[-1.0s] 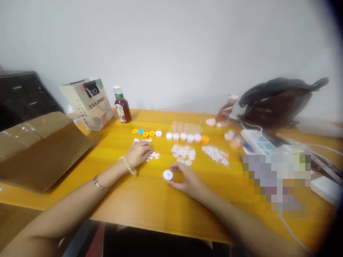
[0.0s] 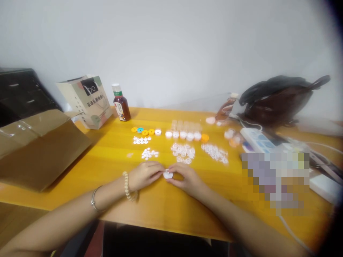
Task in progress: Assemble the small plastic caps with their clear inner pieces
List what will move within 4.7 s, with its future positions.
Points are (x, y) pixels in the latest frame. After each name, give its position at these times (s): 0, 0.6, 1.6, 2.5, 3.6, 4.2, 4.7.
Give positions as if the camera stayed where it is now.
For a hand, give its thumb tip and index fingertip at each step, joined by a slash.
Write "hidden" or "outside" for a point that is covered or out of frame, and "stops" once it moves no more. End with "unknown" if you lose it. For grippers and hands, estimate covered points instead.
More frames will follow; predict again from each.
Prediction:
left hand: (162, 172)/(166, 173) (165, 178)/(168, 177) (162, 177)/(167, 178) (166, 175)/(167, 176) (165, 177)/(164, 178) (166, 179)/(165, 179) (163, 180)/(166, 178)

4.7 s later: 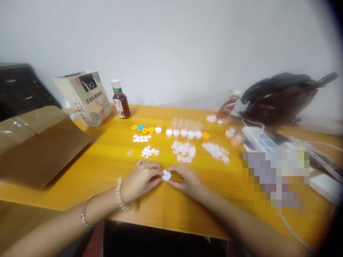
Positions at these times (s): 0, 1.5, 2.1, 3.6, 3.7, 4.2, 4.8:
white round inner piece: (167, 176) (168, 175) (171, 169) (170, 171) (171, 170) stops
orange plastic cap: hidden hidden hidden (167, 147) (165, 154) (165, 161) (168, 164)
left hand: (163, 179)/(167, 177) (167, 173)/(169, 175) (171, 169)/(172, 169) (164, 146)/(171, 141) (161, 154)/(166, 148) (161, 162)/(167, 156) (166, 169)/(172, 159)
right hand: (168, 180)/(167, 173) (169, 179)/(169, 171) (170, 175)/(172, 165) stops

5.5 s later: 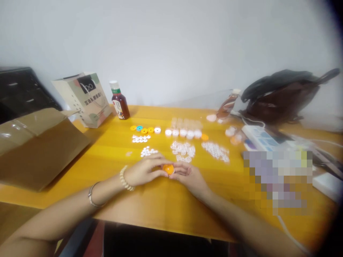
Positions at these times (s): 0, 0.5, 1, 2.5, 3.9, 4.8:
left hand: (168, 174)/(174, 164) (170, 176)/(172, 166) (168, 177)/(173, 166) (165, 165)/(170, 160) (166, 174)/(172, 165) (166, 171)/(169, 163)

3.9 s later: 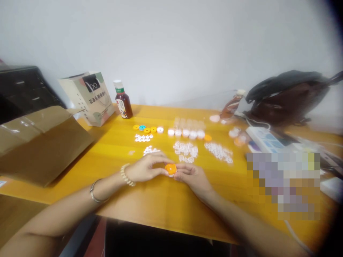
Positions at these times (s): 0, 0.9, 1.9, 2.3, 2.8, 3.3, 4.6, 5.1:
orange plastic cap: (171, 168) (170, 167) (168, 160) (157, 171) (160, 176) (160, 176) (160, 171) (165, 161)
left hand: (169, 173)/(175, 164) (169, 170)/(172, 163) (168, 165)/(170, 157) (156, 175)/(161, 168) (166, 168)/(170, 164) (166, 169)/(170, 171) (160, 176)/(166, 169) (162, 166)/(169, 156)

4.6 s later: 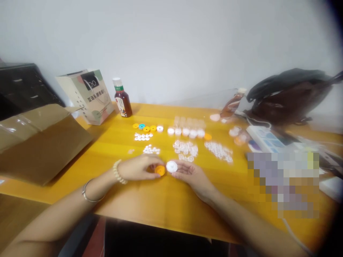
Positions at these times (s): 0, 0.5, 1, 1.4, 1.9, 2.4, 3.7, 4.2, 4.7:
orange plastic cap: (160, 171) (164, 161) (169, 166) (170, 171) (169, 173) (168, 176) (169, 173) (167, 173) (153, 173)
left hand: (159, 176)/(165, 169) (162, 166)/(168, 155) (166, 171)/(176, 163) (166, 173)/(179, 167) (165, 173)/(178, 168) (164, 176)/(179, 170) (167, 178)/(174, 168) (166, 179)/(175, 168) (153, 179)/(158, 173)
right hand: (173, 174)/(171, 162) (173, 173)/(172, 161) (171, 174)/(170, 163) (171, 177)/(168, 167) (170, 179)/(167, 167) (170, 180)/(166, 172) (169, 178)/(168, 170) (169, 178)/(166, 169) (173, 174)/(169, 165)

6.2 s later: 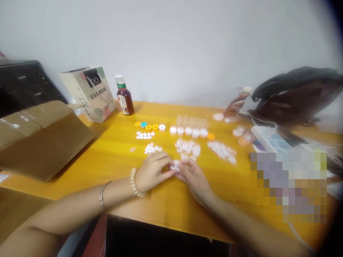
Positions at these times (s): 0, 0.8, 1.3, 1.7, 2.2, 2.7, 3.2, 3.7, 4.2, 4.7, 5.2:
orange plastic cap: hidden hidden hidden hidden (156, 174) (163, 162) (168, 159) (173, 167) (173, 171) (172, 169) (172, 171)
left hand: (176, 170)/(174, 167) (175, 167)/(172, 167) (174, 166)/(171, 166) (174, 166)/(172, 162) (169, 165)/(167, 158) (162, 169)/(169, 160) (166, 163)/(174, 155) (172, 172)/(182, 162) (171, 174)/(182, 166) (171, 175)/(178, 165) (173, 178)/(180, 168)
right hand: (177, 163)/(181, 164) (178, 162)/(183, 164) (178, 163)/(183, 165) (178, 164)/(184, 166) (179, 165)/(179, 160) (177, 168)/(180, 158) (176, 170)/(178, 160) (174, 173)/(172, 163) (174, 176)/(169, 166) (175, 174)/(176, 166) (175, 171)/(179, 165)

